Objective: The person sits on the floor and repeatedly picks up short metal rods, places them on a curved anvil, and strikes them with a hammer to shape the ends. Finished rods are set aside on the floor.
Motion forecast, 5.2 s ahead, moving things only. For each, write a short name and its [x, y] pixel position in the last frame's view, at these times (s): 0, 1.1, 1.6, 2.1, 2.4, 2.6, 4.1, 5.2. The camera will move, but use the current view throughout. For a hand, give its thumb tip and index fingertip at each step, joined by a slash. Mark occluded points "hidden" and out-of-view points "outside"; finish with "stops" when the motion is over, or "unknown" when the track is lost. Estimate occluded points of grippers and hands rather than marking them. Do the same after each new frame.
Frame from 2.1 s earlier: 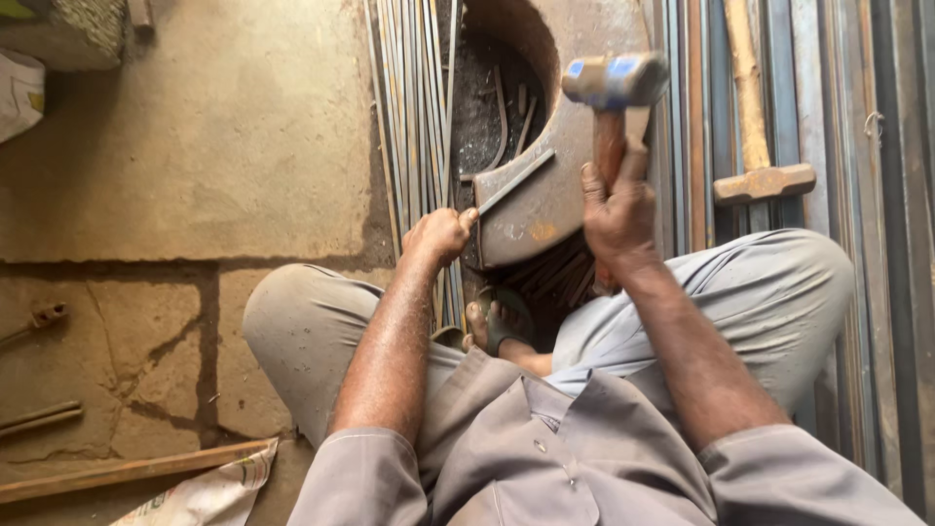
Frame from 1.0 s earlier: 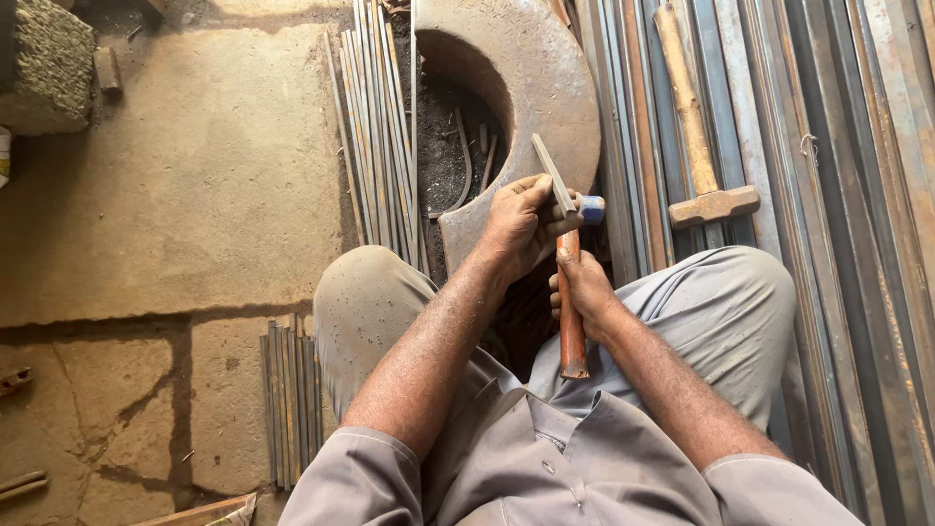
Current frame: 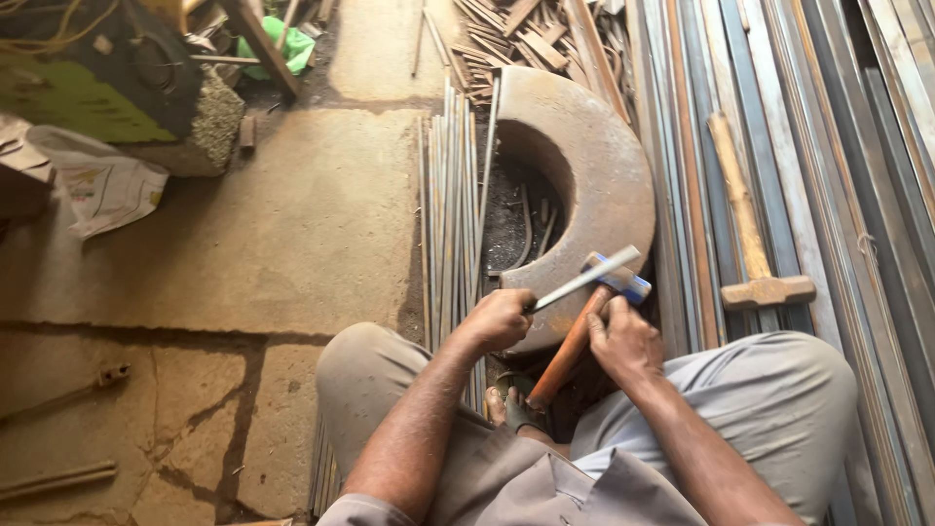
blue-headed hammer with orange handle: [589, 314] [573, 332] [575, 347] [614, 325] [613, 317] [615, 315] [617, 336] [653, 308]
short metal rod: [574, 285] [605, 270] [611, 239] [559, 256] [542, 254] [543, 254] [614, 236] [336, 337]
left hand: [525, 317]/[533, 316] [595, 289]/[606, 296] [604, 253]/[618, 263] [526, 290]/[535, 283] [486, 301]/[510, 277] [487, 295]/[509, 273] [610, 243]/[627, 249] [361, 361]/[361, 363]
right hand: [587, 311]/[609, 308] [618, 271]/[600, 281] [565, 345]/[586, 359] [595, 327]/[593, 329] [607, 305]/[604, 315] [605, 302]/[603, 315] [613, 324]/[607, 340] [643, 314]/[643, 326]

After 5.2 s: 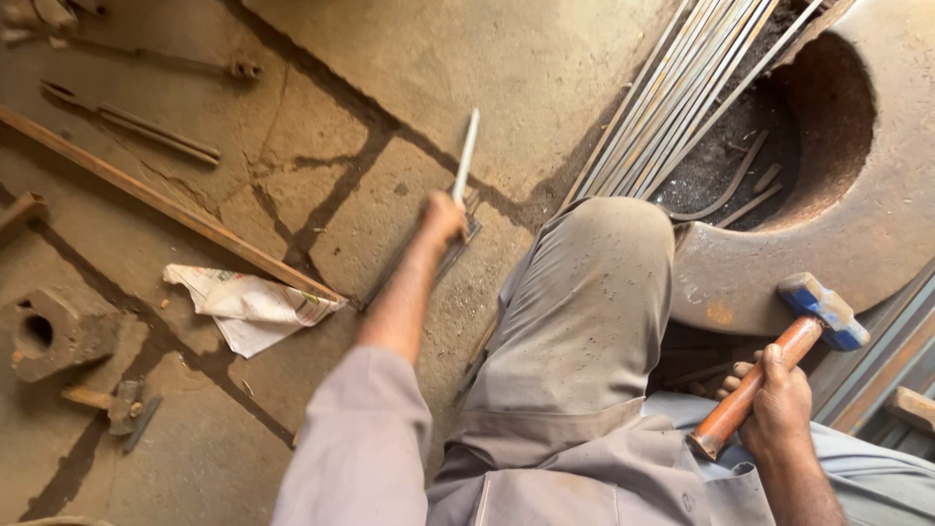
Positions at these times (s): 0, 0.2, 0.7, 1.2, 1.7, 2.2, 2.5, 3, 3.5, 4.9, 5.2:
blue-headed hammer with orange handle: [789, 348] [795, 354] [798, 350] [775, 347] [753, 347] [743, 334] [745, 339] [752, 348] [750, 351] [913, 290] [870, 284]
short metal rod: [463, 168] [425, 124] [389, 117] stops
short rusty metal rod: hidden hidden hidden hidden hidden [615, 87] [717, 266] [803, 275] [804, 273] [687, 245] [684, 241]
left hand: [463, 203]/[461, 204] [415, 155]/[407, 156] [406, 274]/[381, 269] [415, 258]/[391, 257] [390, 264]/[390, 255] [570, 105]/[571, 100] [715, 277]/[706, 278] [790, 271]/[806, 289] [793, 270]/[806, 285] [650, 252]/[619, 247] [651, 248]/[621, 244]
right hand: [773, 346]/[759, 355] [781, 352]/[768, 361] [788, 347]/[770, 356] [755, 338]/[747, 346] [741, 334]/[731, 343] [731, 322]/[721, 329] [731, 330]/[722, 337] [736, 338]/[730, 344] [734, 339]/[729, 344] [852, 305]/[907, 297] [822, 303]/[845, 297]

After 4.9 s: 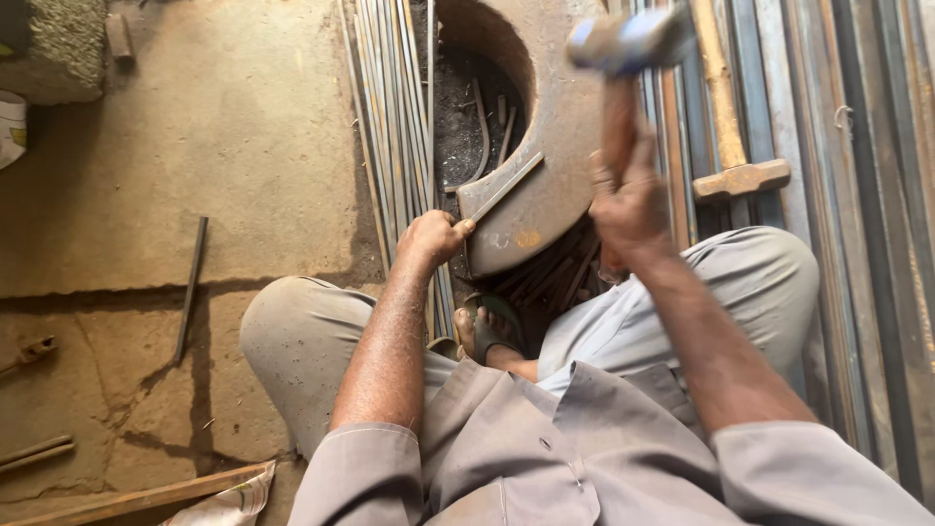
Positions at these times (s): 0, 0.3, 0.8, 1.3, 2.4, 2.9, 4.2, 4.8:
blue-headed hammer with orange handle: [619, 124] [608, 135] [627, 116] [608, 188] [596, 227] [594, 227] [580, 217] [599, 209]
short rusty metal rod: [494, 197] [491, 196] [494, 195] [497, 195] [578, 128] [522, 140] [409, 107] [336, 332]
left hand: [472, 224]/[454, 237] [473, 220]/[456, 232] [483, 229]/[459, 238] [483, 229]/[461, 233] [567, 130]/[584, 138] [477, 181]/[481, 191] [393, 155]/[395, 152] [361, 351]/[366, 351]
right hand: [597, 164]/[623, 130] [592, 171]/[606, 154] [612, 159]/[615, 155] [593, 205]/[596, 208] [586, 229]/[583, 238] [583, 228]/[582, 240] [569, 225]/[574, 236] [585, 219]/[591, 231]

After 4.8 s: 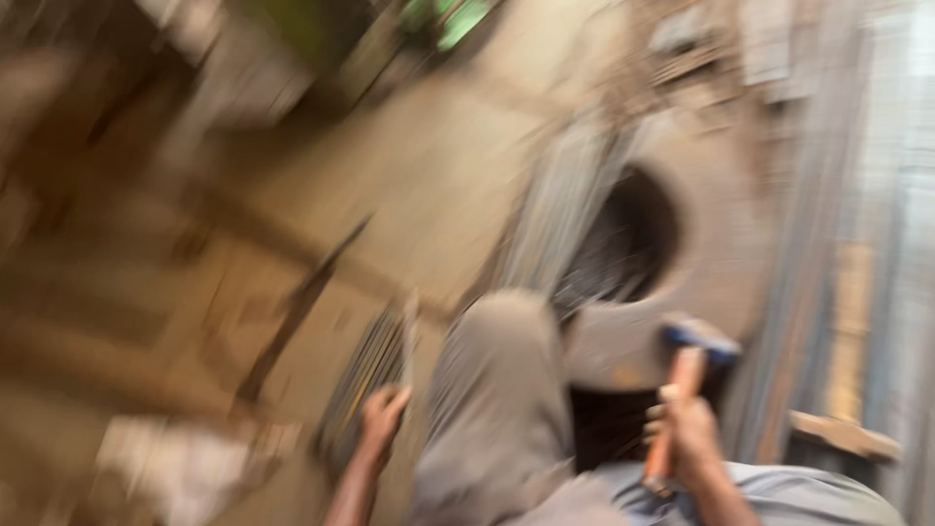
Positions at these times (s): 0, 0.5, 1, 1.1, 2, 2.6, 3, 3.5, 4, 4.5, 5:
blue-headed hammer with orange handle: [682, 387] [713, 384] [706, 384] [708, 385] [699, 385] [672, 380] [656, 385] [719, 347] [682, 328] [768, 328] [666, 378]
short rusty metal rod: [408, 358] [301, 294] stops
short grey metal rod: hidden hidden hidden hidden hidden [331, 364] [500, 248] [549, 305] [548, 307] [565, 310] [569, 307]
left hand: [410, 387]/[411, 389] [329, 328]/[322, 325] [362, 374]/[346, 378] [363, 377]/[347, 382] [361, 369]/[348, 377] [346, 363]/[329, 360] [470, 243]/[458, 255] [552, 306]/[530, 308] [555, 308]/[538, 310] [564, 314]/[542, 330] [571, 312]/[549, 306]
right hand: [666, 388]/[664, 403] [698, 394]/[697, 402] [690, 393]/[688, 403] [690, 395]/[689, 405] [675, 393]/[680, 400] [671, 379]/[657, 385] [649, 373]/[640, 377] [691, 373]/[703, 360] [657, 354]/[682, 341] [721, 352]/[739, 344] [656, 373]/[647, 384]

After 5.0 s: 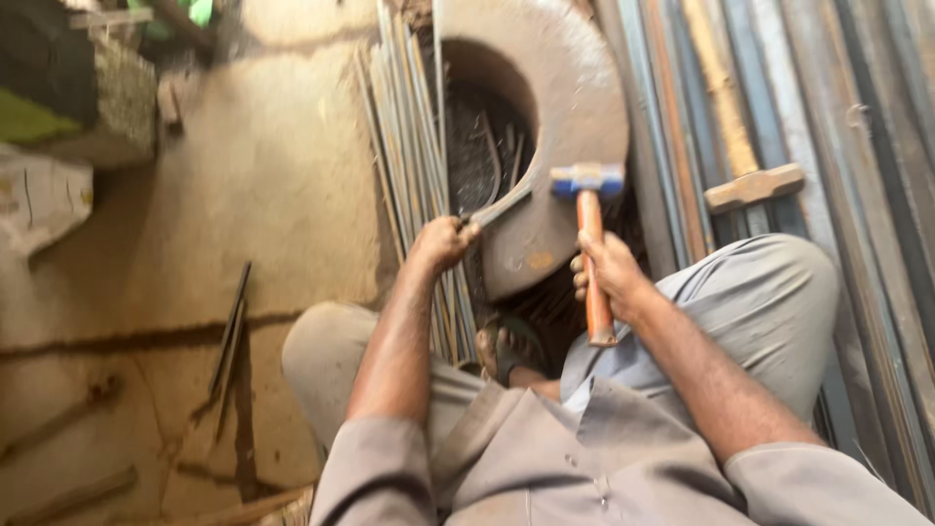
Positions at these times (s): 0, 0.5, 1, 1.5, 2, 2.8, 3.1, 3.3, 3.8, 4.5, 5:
blue-headed hammer with orange handle: [590, 231] [593, 242] [595, 243] [594, 245] [594, 242] [592, 235] [594, 233] [593, 180] [589, 180] [574, 180] [564, 231]
short grey metal rod: [479, 219] [549, 198] [577, 168] [574, 166] [565, 177] [517, 180] [515, 183] [515, 188] [509, 188] [495, 204] [503, 199]
left hand: [481, 224]/[463, 229] [546, 200]/[558, 204] [567, 165]/[588, 169] [563, 166]/[581, 161] [559, 168]/[573, 179] [495, 212]/[494, 216] [496, 213]/[495, 215] [490, 219]/[495, 218] [490, 217]/[494, 215] [479, 223]/[481, 214] [498, 204]/[478, 170]
right hand: [579, 233]/[579, 246] [583, 257]/[585, 267] [583, 259]/[584, 268] [583, 257]/[584, 269] [583, 258]/[583, 266] [582, 248]/[581, 256] [581, 237]/[580, 245] [589, 221]/[591, 204] [579, 224]/[593, 199] [521, 159]/[530, 155] [534, 199]/[522, 191]

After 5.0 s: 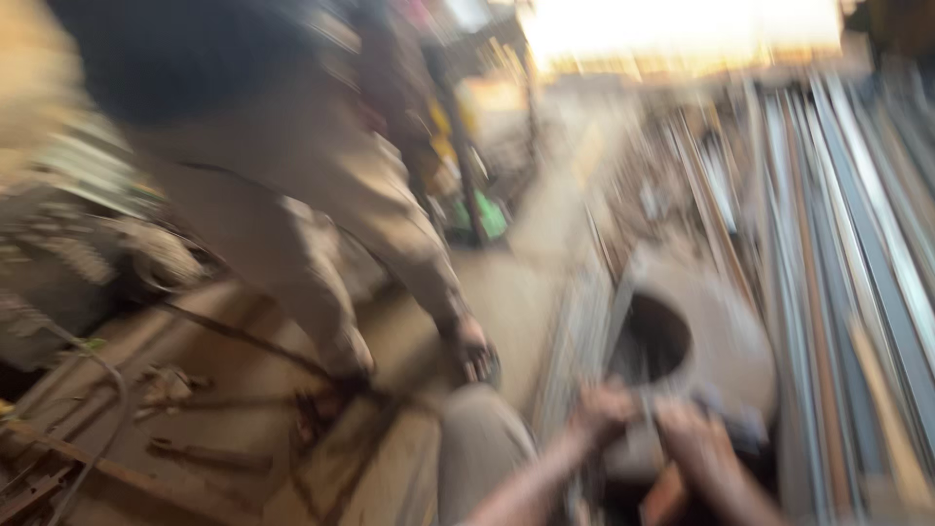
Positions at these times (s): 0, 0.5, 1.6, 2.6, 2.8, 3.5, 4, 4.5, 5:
blue-headed hammer with orange handle: [694, 465] [699, 454] [705, 440] [721, 515] [728, 520] [729, 520] [757, 508] [771, 511] [770, 510]
short grey metal rod: [643, 406] [639, 386] [597, 407] [682, 414] [701, 396] [696, 381] [468, 343] [380, 387] [380, 387]
short metal rod: [417, 484] [417, 484] [417, 484] [417, 484] [417, 484] [417, 484] [417, 484] [417, 484] [401, 457]
left hand: [638, 404]/[629, 373] [620, 426]/[618, 399] [616, 428]/[603, 440] [689, 439]/[694, 446] [705, 419]/[721, 432] [724, 413]/[733, 425] [467, 385]/[463, 383] [412, 469]/[402, 463] [396, 497]/[392, 495]
right hand: [671, 420]/[662, 410] [612, 470]/[628, 466] [688, 450]/[715, 421] [706, 501]/[710, 517] [707, 503]/[711, 517] [704, 508]/[720, 525] [732, 515]/[743, 525] [746, 524]/outside [743, 524]/outside

